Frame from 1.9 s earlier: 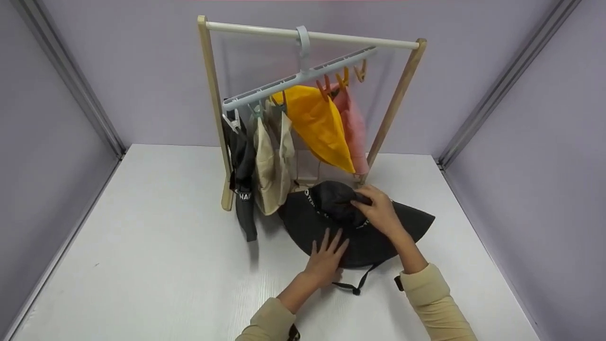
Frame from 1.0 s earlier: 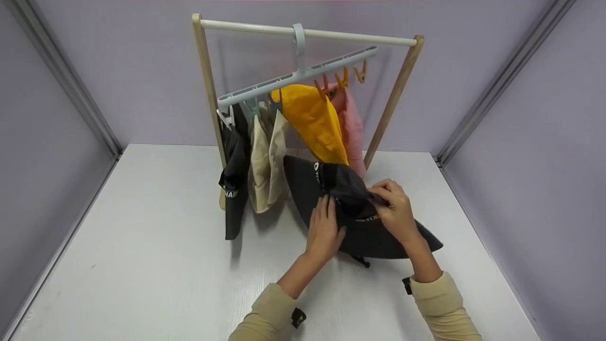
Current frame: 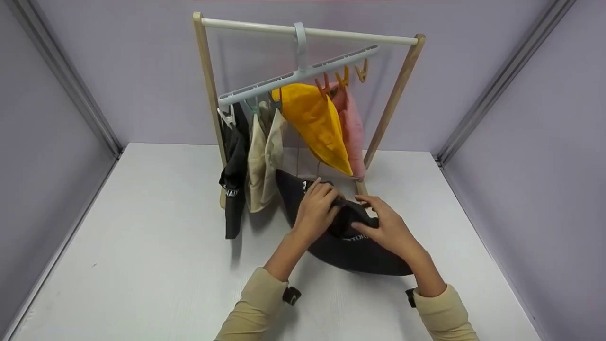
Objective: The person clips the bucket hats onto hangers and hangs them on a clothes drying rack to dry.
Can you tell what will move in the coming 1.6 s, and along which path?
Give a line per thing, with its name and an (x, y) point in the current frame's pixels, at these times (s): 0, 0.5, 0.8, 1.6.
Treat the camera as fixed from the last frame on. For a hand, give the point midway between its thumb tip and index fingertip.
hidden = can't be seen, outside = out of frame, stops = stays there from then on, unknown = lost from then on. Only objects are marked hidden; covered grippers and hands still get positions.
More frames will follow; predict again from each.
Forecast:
black wide-brim hat with chin strap: (345, 233) (365, 228) (369, 229) (364, 238)
left hand: (340, 200) (357, 206) (353, 208) (352, 207)
right hand: (353, 212) (385, 214) (388, 217) (350, 131)

